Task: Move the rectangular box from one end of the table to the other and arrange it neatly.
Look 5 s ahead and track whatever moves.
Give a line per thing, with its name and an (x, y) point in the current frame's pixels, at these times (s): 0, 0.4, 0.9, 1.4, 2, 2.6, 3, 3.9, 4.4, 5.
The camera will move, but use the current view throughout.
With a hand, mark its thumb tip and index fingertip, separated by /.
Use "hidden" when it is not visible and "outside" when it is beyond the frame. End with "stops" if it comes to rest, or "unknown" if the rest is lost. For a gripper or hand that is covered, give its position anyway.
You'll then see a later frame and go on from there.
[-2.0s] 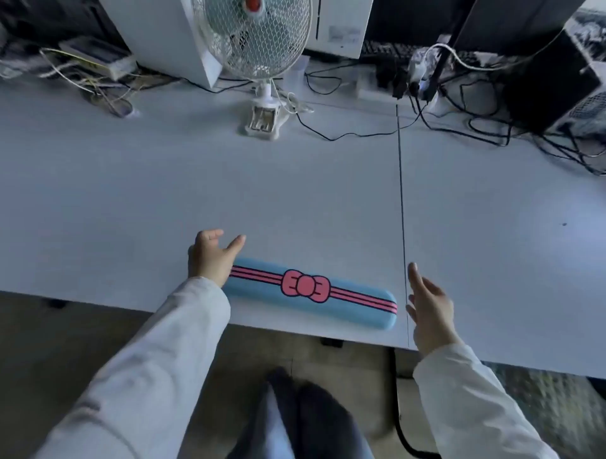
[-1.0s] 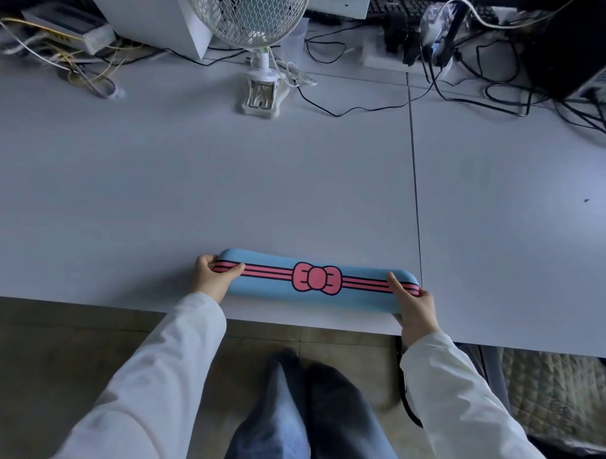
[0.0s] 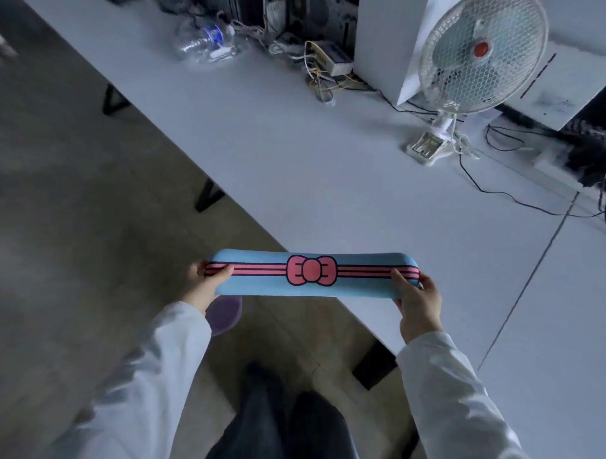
light blue rectangular box with pink bow: (312, 272) (180, 281) outside outside outside outside outside outside outside outside
left hand: (233, 267)/(216, 262) (82, 309)/(77, 305) outside outside outside outside outside outside outside outside
right hand: (392, 269)/(401, 265) (263, 246)/(274, 241) (47, 256)/(45, 252) outside outside outside outside outside outside outside

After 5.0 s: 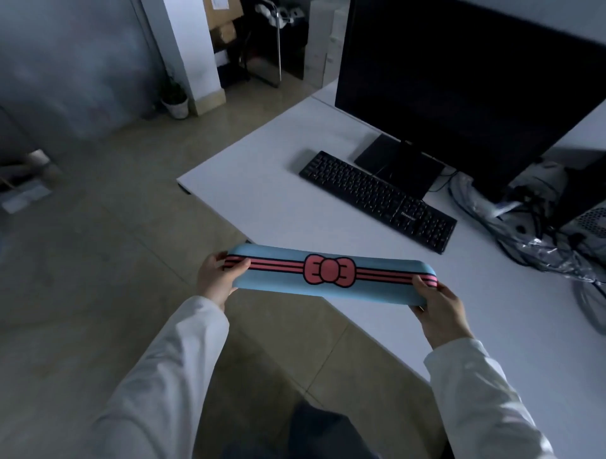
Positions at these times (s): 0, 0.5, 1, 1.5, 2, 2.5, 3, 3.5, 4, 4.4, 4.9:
light blue rectangular box with pink bow: (329, 273) (332, 232) (344, 239) (358, 253) (345, 257) (345, 257) (345, 257) (344, 257) (351, 232) (349, 231) (349, 238)
left hand: (249, 260)/(235, 252) (277, 197)/(266, 192) (301, 192)/(297, 185) (321, 203)/(316, 194) (323, 205)/(319, 195) (319, 193)/(313, 190) (323, 199)/(314, 197) (317, 210)/(317, 202) (305, 198)/(301, 191) (304, 196)/(299, 191) (302, 201)/(297, 197)
right hand: (412, 276)/(415, 273) (401, 255)/(407, 257) (401, 278)/(405, 285) (412, 301)/(413, 304) (383, 310)/(384, 316) (401, 321)/(411, 335) (393, 309)/(396, 338) (385, 304)/(391, 321) (409, 259)/(416, 267) (406, 257)/(411, 263) (407, 265)/(415, 275)

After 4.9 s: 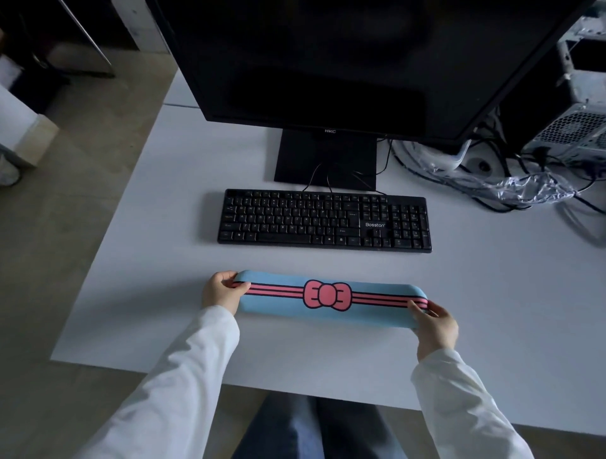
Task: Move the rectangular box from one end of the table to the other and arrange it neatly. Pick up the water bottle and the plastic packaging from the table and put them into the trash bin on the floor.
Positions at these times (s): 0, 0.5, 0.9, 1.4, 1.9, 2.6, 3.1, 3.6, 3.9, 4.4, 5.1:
left hand: (247, 284)/(235, 276) (321, 288)/(319, 267) (321, 297)/(321, 272) (275, 286)/(271, 264) (255, 283)/(251, 264) (325, 314)/(320, 293) outside/(605, 400) outside outside outside outside
right hand: (411, 299)/(420, 298) (359, 283)/(366, 264) (336, 291)/(339, 269) (364, 292)/(371, 271) (388, 293)/(402, 276) (534, 373)/(550, 356) outside outside outside outside outside

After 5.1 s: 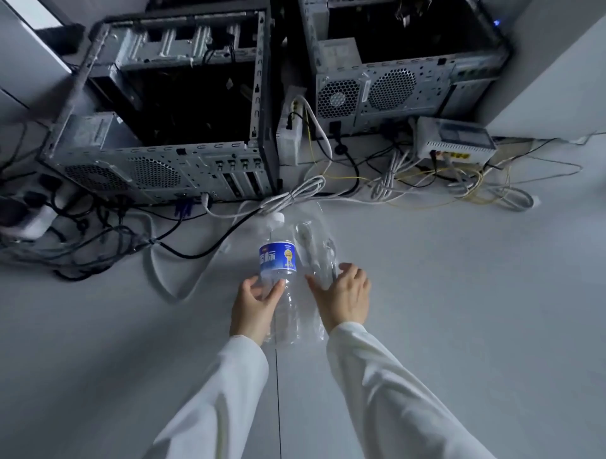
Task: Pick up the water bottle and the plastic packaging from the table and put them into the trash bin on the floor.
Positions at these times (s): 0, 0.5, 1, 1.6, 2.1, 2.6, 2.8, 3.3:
clear water bottle with blue label: (280, 279) (283, 297) (344, 364) outside outside outside outside outside
clear plastic packaging: (321, 265) (341, 281) (421, 390) outside outside outside outside outside
left hand: (283, 279)/(261, 275) (286, 301)/(271, 294) (349, 370)/(335, 350) outside outside outside outside outside
right hand: (310, 272)/(341, 266) (341, 293)/(346, 298) (411, 399)/(413, 423) outside outside outside outside outside

